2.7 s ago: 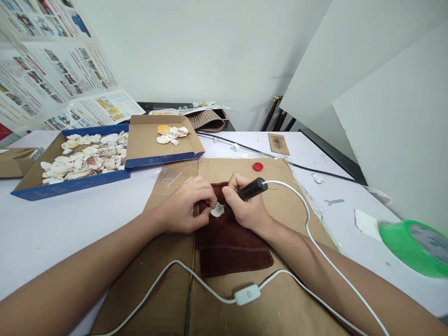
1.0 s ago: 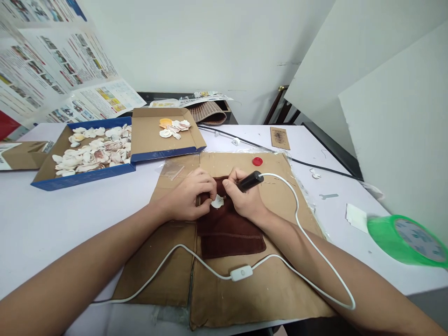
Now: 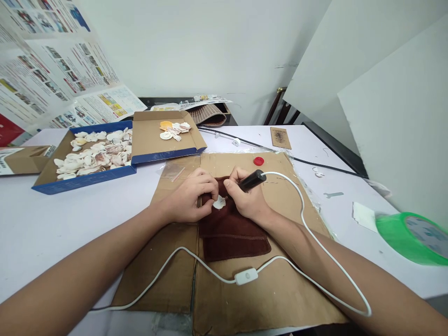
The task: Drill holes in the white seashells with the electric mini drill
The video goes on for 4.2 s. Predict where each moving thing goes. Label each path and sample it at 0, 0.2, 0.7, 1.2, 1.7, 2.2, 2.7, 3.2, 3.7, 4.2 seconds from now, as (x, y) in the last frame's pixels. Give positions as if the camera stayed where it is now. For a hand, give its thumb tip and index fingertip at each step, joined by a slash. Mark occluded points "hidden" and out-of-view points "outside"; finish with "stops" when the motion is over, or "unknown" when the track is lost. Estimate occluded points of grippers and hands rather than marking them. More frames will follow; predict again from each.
left hand: (210, 199)/(215, 203) (209, 199)/(216, 199) (215, 204)/(219, 195) (217, 198)/(217, 192) (211, 196)/(211, 202) (212, 195)/(213, 200) (212, 193)/(212, 201) (206, 201)/(218, 193) (209, 203)/(211, 197) (208, 199)/(211, 197)

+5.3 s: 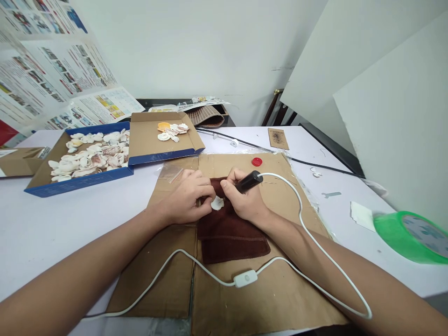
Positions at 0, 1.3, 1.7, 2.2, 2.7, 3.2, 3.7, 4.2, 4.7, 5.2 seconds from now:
black electric mini drill: (244, 185) (234, 178) (229, 177) stops
right hand: (220, 181)/(234, 190) (214, 181)/(225, 174) (219, 181)/(223, 187) (220, 181)/(227, 187) stops

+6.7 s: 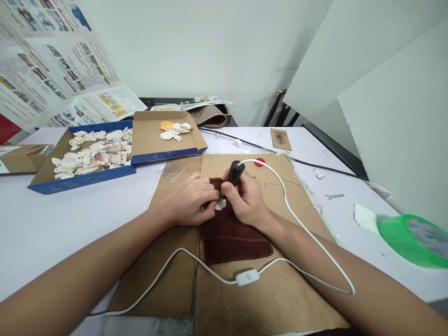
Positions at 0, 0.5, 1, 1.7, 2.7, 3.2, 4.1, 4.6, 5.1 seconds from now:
left hand: (214, 200)/(214, 207) (214, 201)/(214, 207) (214, 201)/(211, 208) (218, 194)/(213, 196) (220, 196)/(216, 203) stops

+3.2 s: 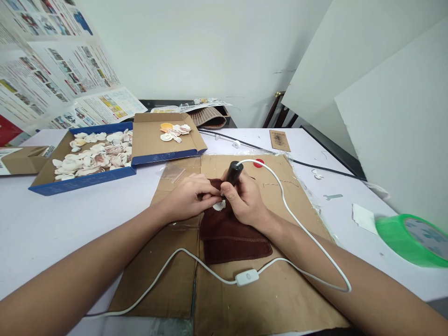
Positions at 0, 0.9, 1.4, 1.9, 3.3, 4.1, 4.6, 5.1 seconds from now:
left hand: (220, 196)/(215, 204) (220, 198)/(216, 204) (220, 197)/(216, 204) (220, 196)/(215, 204) (212, 180)/(210, 189) (214, 179)/(204, 184) (213, 172)/(209, 185) (209, 175)/(204, 185)

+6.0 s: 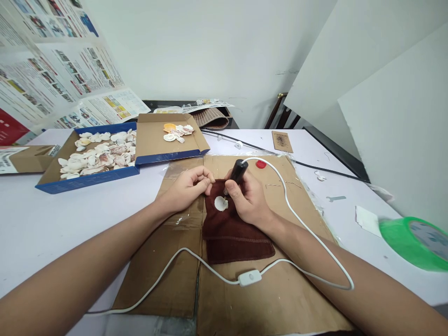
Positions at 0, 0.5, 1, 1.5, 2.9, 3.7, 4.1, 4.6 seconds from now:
left hand: (215, 182)/(211, 183) (216, 177)/(201, 193) (198, 186)/(193, 194) (218, 199)/(218, 198) (226, 195)/(227, 188) (226, 193)/(227, 189) (228, 193)/(229, 191) (226, 192)/(227, 193)
right hand: (225, 180)/(227, 185) (225, 180)/(229, 186) (226, 180)/(230, 186) (222, 182)/(230, 189) (222, 185)/(220, 184) (231, 183)/(222, 173) (227, 185)/(221, 174) (224, 182)/(227, 185)

